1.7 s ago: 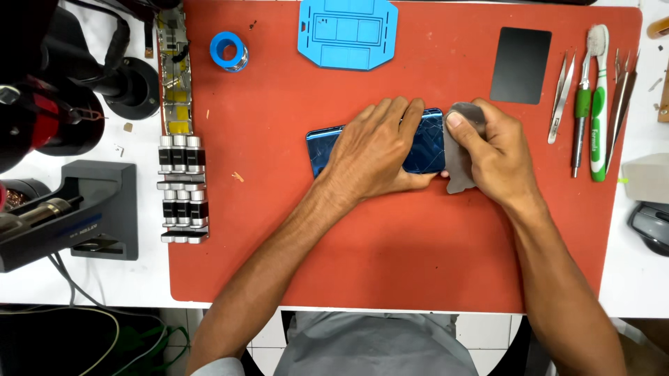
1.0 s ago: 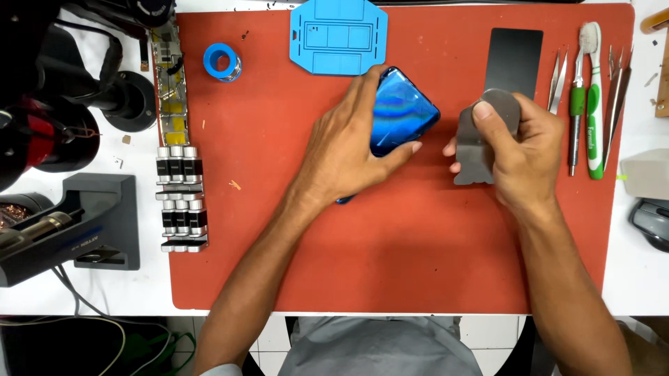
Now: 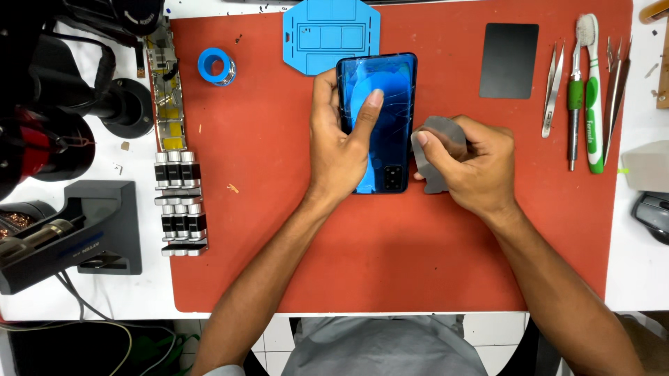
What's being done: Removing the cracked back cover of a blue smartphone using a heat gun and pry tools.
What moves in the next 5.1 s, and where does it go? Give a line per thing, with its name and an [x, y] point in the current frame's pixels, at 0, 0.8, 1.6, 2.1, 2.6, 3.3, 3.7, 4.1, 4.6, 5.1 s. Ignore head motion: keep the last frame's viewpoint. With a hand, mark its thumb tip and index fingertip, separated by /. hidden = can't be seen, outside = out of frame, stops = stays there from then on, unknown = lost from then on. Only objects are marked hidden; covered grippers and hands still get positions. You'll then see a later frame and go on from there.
blue smartphone with cracked back: [376, 123] [377, 129] [382, 134] [386, 137] [372, 129] [390, 137] stops
thin gray metal pry tool: [437, 154] [437, 161] [432, 162] [436, 162] [450, 149] [448, 152] stops
left hand: [377, 94]/[361, 77] [376, 96]/[361, 73] [384, 102]/[370, 78] [392, 109]/[371, 82] [375, 100]/[355, 80] [396, 112]/[374, 91] [398, 115]/[373, 90] [398, 120]/[369, 90] [395, 116]/[372, 84] [401, 115]/[378, 83]
right hand: [420, 134]/[436, 155] [418, 138]/[422, 152] [420, 131]/[418, 146] [426, 128]/[424, 143] [442, 119]/[438, 133] [435, 121]/[439, 137] [439, 122]/[447, 146] [441, 123]/[447, 139] [438, 122]/[437, 138] [438, 121]/[438, 139]

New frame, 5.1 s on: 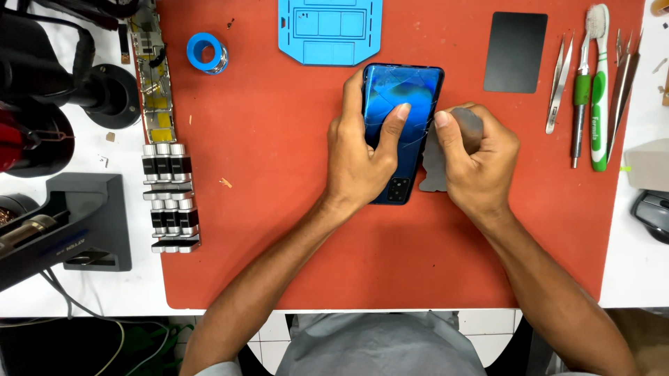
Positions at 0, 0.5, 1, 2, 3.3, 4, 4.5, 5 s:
blue smartphone with cracked back: [397, 132] [399, 133] [402, 134] [395, 138] [396, 142] [402, 143] [404, 144] [402, 148]
thin gray metal pry tool: [448, 149] [450, 147] [453, 147] [451, 145] [458, 145] [475, 135] [476, 132] [469, 133]
left hand: [404, 107]/[380, 72] [405, 109]/[380, 75] [408, 111]/[382, 73] [409, 102]/[389, 86] [411, 115]/[390, 98] [417, 118]/[399, 101] [424, 120]/[403, 99] [419, 118]/[398, 108]
right hand: [442, 113]/[441, 132] [448, 108]/[446, 127] [451, 105]/[450, 123] [440, 111]/[439, 128] [451, 105]/[457, 130] [449, 105]/[452, 125] [455, 101]/[461, 127] [456, 101]/[462, 123]

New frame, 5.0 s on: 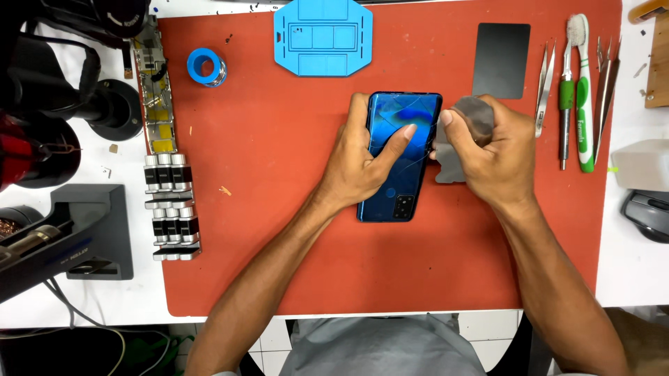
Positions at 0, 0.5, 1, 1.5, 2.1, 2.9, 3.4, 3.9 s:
blue smartphone with cracked back: [396, 156] [394, 157] [391, 158] [387, 155] [379, 150] [391, 153] [391, 151] [388, 139]
thin gray metal pry tool: [461, 140] [457, 145] [450, 148] [444, 153] [439, 160] [447, 156] [448, 153] [441, 140]
left hand: [412, 127]/[392, 117] [406, 126]/[393, 116] [401, 122]/[387, 115] [395, 119]/[383, 108] [382, 110]/[370, 105] [401, 119]/[385, 107] [402, 123]/[387, 107] [400, 108]/[362, 52]
right hand: [447, 110]/[454, 131] [431, 116]/[439, 139] [429, 122]/[436, 139] [428, 130]/[432, 144] [418, 138]/[427, 155] [442, 125]/[446, 146] [446, 120]/[450, 142] [428, 118]/[433, 124]

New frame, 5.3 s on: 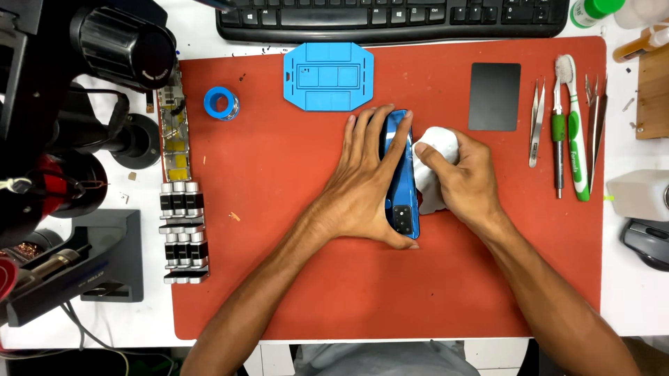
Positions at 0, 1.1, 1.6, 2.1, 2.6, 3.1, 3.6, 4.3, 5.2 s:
blue smartphone with cracked back: [395, 175] [393, 180] [392, 182] [388, 185] [388, 185] [388, 186] [387, 188] stops
left hand: [419, 250]/[409, 115] [415, 256]/[413, 120] [414, 258]/[416, 123] [408, 190]/[404, 110] [406, 193]/[400, 107] [411, 194]/[401, 110] [413, 195]/[403, 114] [411, 194]/[407, 113] [406, 198]/[408, 114]
right hand: [419, 143]/[421, 151] [416, 138]/[423, 150] [416, 133]/[424, 149] [418, 136]/[421, 145] [419, 136]/[422, 152] [426, 126]/[431, 142] [411, 137]/[415, 151] [420, 132]/[424, 147] [415, 138]/[421, 152]

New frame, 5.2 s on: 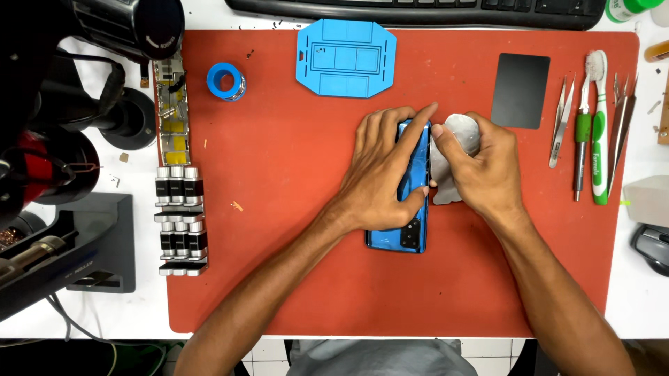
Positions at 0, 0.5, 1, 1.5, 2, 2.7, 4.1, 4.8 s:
thin gray metal pry tool: [453, 159] [451, 159] [450, 165] [450, 168] [448, 171] [452, 174] [446, 203] [445, 203]
left hand: [423, 193]/[434, 104] [424, 196]/[436, 110] [426, 190]/[427, 94] [418, 155]/[412, 88] [415, 146]/[421, 99] [418, 143]/[428, 118] [425, 145]/[411, 116] [422, 143]/[418, 118]
right hand: [438, 130]/[443, 146] [438, 127]/[445, 146] [432, 134]/[442, 154] [439, 136]/[440, 154] [432, 150]/[439, 166] [447, 148]/[447, 163] [426, 185]/[438, 203] [425, 177]/[438, 200]

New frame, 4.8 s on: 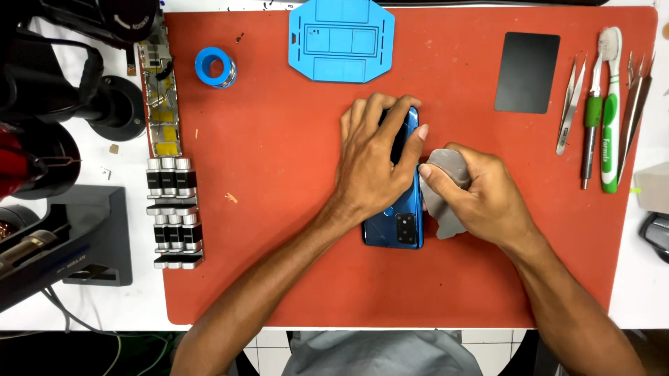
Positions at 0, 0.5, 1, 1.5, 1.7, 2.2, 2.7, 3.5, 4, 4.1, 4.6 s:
blue smartphone with cracked back: [395, 178] [391, 181] [392, 183] [393, 185] stops
thin gray metal pry tool: [444, 192] [443, 206] [440, 201] [440, 209] [441, 213] [443, 218] [441, 222] [451, 226] [452, 222] stops
left hand: [421, 129]/[416, 103] [418, 128]/[412, 106] [420, 130]/[412, 109] [423, 129]/[412, 114] [423, 129]/[413, 116] [420, 127]/[412, 118] [417, 126]/[409, 117] [416, 126]/[416, 118] [417, 127]/[417, 126] stops
right hand: [424, 166]/[437, 189] [415, 187]/[427, 210] [413, 180]/[428, 202] [409, 196]/[425, 216] [405, 205]/[425, 224] [413, 202]/[438, 223] [409, 206]/[438, 226] [416, 192]/[439, 231] [428, 224]/[438, 229] [421, 223]/[435, 228] [422, 217]/[433, 231]

